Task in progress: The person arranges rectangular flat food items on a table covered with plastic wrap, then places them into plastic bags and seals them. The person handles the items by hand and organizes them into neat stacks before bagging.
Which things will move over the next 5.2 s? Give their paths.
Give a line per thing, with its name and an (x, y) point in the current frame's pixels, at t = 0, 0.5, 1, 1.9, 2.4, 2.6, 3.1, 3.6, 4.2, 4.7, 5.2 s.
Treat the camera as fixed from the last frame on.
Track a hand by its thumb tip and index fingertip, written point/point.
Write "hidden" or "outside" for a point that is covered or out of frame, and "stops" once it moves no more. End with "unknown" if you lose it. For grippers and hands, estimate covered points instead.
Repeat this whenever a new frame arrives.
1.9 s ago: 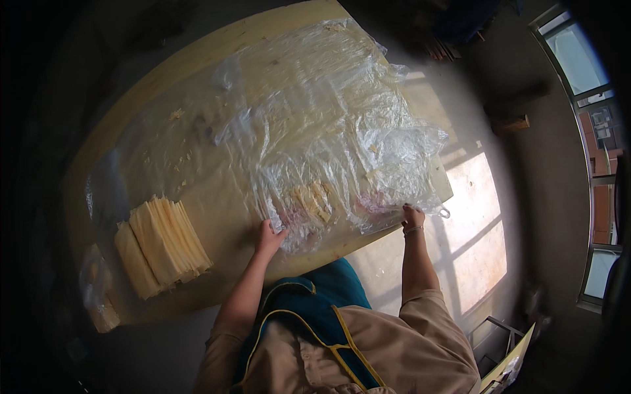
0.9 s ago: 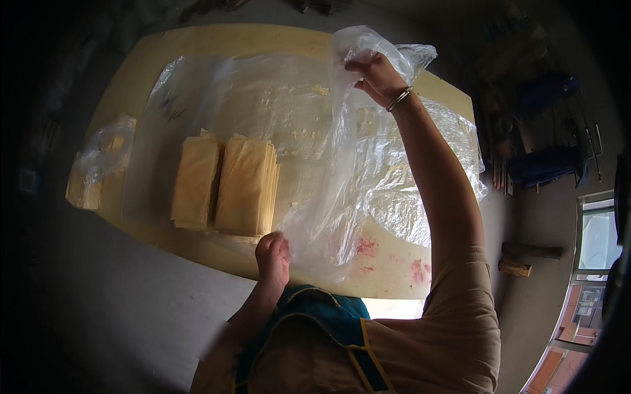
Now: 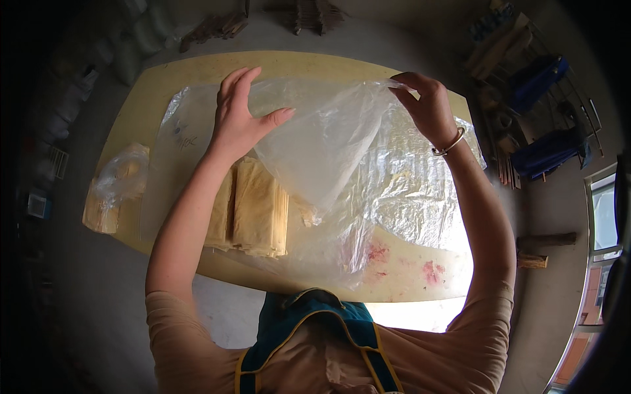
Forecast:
clear plastic bag: (320, 143) (335, 58) (355, 30) (382, 33) (424, 49) (422, 42) (254, 43) (108, 131) (120, 223) (132, 220) (141, 205)
left hand: (285, 105)/(260, 68) (277, 14)/(272, 16) outside outside outside unknown
right hand: (394, 90)/(392, 80) (436, 33)/(433, 26) (459, 14)/(467, 10) (483, 32)/(489, 29) (519, 43)/(525, 38) (538, 100)/(557, 96) (348, 123)/(345, 124) (196, 162)/(193, 160) (144, 247)/(144, 245) (151, 255)/(145, 251) (147, 224)/(147, 212)

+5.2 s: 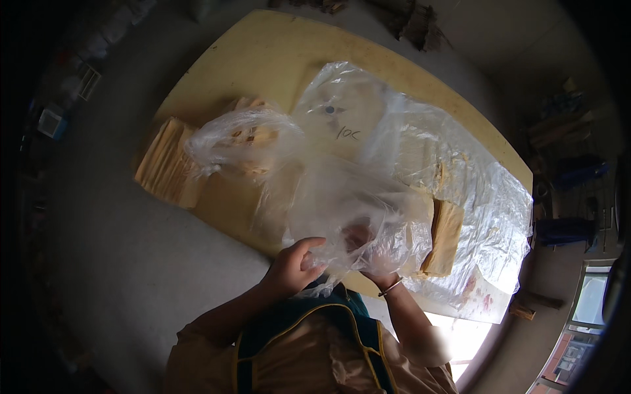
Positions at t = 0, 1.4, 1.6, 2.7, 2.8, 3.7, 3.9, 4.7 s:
clear plastic bag: (350, 219) (297, 241) (313, 235) (300, 224) (297, 219) (301, 208) (306, 197) (293, 187)
thick stack of yellow tofu sheets: (414, 222) (414, 222) (414, 222) (414, 222) (414, 222) (414, 222) (414, 222) (393, 229)
left hand: (323, 267)/(324, 240) (276, 230)/(285, 238) (270, 250)/(285, 252) (294, 183)/(294, 176) (295, 174)/(294, 169) (266, 226)/(267, 205) (316, 224)/(314, 210) (380, 214)/(384, 217)
right hand: (349, 244)/(349, 227) (311, 219)/(314, 192) (344, 193)/(340, 185) (314, 231)/(316, 214) (306, 244)/(302, 232) (329, 206)/(329, 198) (352, 227)/(355, 215) (408, 237)/(429, 223)

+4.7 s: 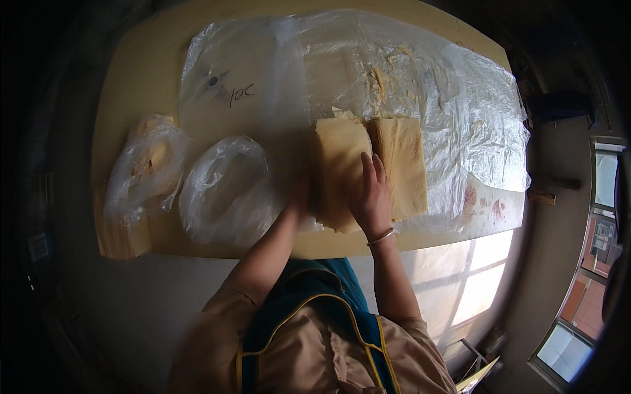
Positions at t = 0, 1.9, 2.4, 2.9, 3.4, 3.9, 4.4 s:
clear plastic bag: (227, 192) (227, 192) (227, 192) (227, 192) (215, 191) (199, 207) (192, 222)
thick stack of yellow tofu sheets: (340, 172) (244, 187) (234, 182) (240, 183) (250, 187) (247, 182) (227, 187)
left hand: (310, 165)/(323, 164) (222, 160)/(231, 158) (204, 184)/(212, 183) (214, 186)/(217, 181) (223, 208)/(224, 209) (223, 230)/(223, 232) (238, 248)/(236, 245)
right hand: (347, 185)/(369, 157) (258, 199)/(269, 181) (241, 192)/(262, 174) (264, 185)/(260, 182) (271, 205)/(272, 198) (272, 204)/(269, 203) (250, 205)/(254, 197)

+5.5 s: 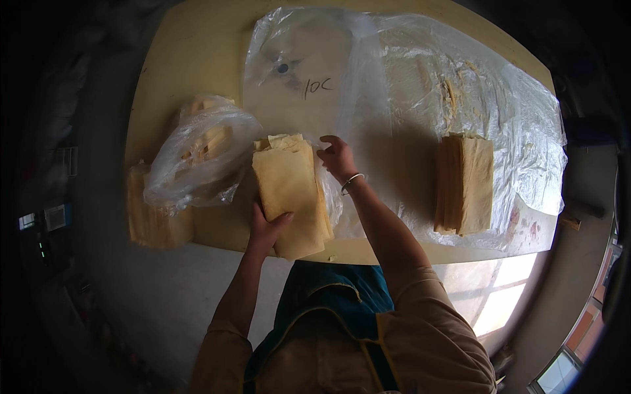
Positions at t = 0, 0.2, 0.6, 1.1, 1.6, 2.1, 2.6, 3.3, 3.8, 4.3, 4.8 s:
clear plastic bag: (330, 187) (341, 182) (266, 153) (266, 153) (266, 153) (315, 138) (341, 133) (342, 133) (359, 129) (312, 139) (314, 161)
thick stack of yellow tofu sheets: (291, 195) (307, 200) (330, 206) (328, 204) (337, 205) (334, 207) (325, 205) (317, 203) (313, 202) (313, 206) (309, 208)
left hand: (291, 216)/(270, 195) (305, 224)/(284, 199) (326, 222)/(297, 192) (292, 176)/(302, 170) (301, 177)/(299, 172) (298, 145)/(294, 143) (309, 124)/(304, 123) (309, 122)/(302, 108) (322, 119)/(318, 115) (261, 137)/(262, 132) (300, 172)/(294, 152)
right hand: (319, 154)/(322, 142) (346, 143)/(345, 143) (384, 195)/(367, 195) (338, 213)/(347, 190) (355, 207)/(353, 192) (349, 211)/(350, 191) (338, 214)/(342, 190) (329, 215)/(336, 185) (328, 214)/(335, 182) (327, 211)/(333, 177) (319, 212)/(326, 181)

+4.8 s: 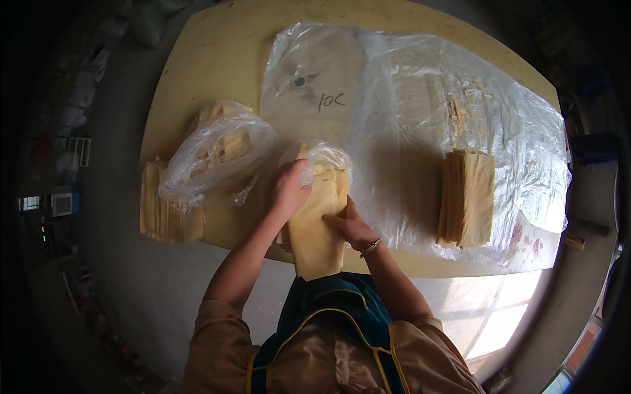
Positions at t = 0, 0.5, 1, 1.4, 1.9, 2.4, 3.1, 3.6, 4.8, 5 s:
clear plastic bag: (323, 160) (326, 164) (322, 177) (321, 179) (316, 178) (313, 177) (314, 184) (302, 194) (350, 213) (367, 220)
thick stack of yellow tofu sheets: (317, 215) (319, 212) (318, 204) (318, 205) (319, 203) (322, 197) (334, 194) (334, 190) (335, 188) (343, 192)
left hand: (310, 179)/(305, 160) (332, 197)/(337, 182) (288, 208)/(285, 196) (287, 202)/(284, 184) (273, 212)/(269, 212) (279, 216)/(268, 207) (283, 228)/(281, 229) (299, 253)/(301, 256) (436, 314)/(426, 318) (450, 331)/(439, 331)
right hand: (325, 219)/(334, 190) (327, 217)/(335, 196) (331, 204)/(336, 197) (326, 210)/(340, 190) (335, 233)/(329, 229) (352, 217)/(336, 217) (355, 216)/(334, 217) (341, 220)/(329, 221) (369, 205)/(360, 201) (386, 204)/(379, 203)

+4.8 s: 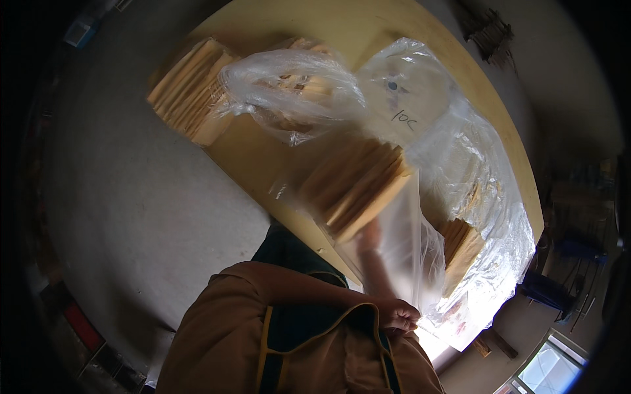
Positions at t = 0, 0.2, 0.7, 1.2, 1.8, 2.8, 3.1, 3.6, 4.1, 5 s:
clear plastic bag: (380, 217) (386, 230) (379, 229) (390, 230) (380, 223) (369, 215) (367, 215) (367, 217) (359, 214) (367, 208)
thick stack of yellow tofu sheets: (355, 185) (361, 193) (352, 195) (375, 199) (364, 187) (356, 168) (356, 166) (357, 160) (346, 168) (355, 167)
left hand: (412, 330)/(400, 331) (413, 348)/(402, 346) (342, 165)/(328, 159) (379, 216)/(376, 165) (369, 182)/(371, 141) (352, 272)/(354, 253) (360, 263)/(361, 252) (357, 285)/(357, 282) (353, 284)/(356, 278) (378, 161)/(372, 129)
right hand: (376, 217)/(367, 209) (391, 225)/(383, 220) (388, 215)/(379, 211) (371, 214)/(372, 204) (369, 200)/(379, 195) (364, 215)/(364, 209) (356, 217)/(354, 213) (357, 205)/(355, 201) (348, 207)/(345, 202) (355, 197)/(359, 198)

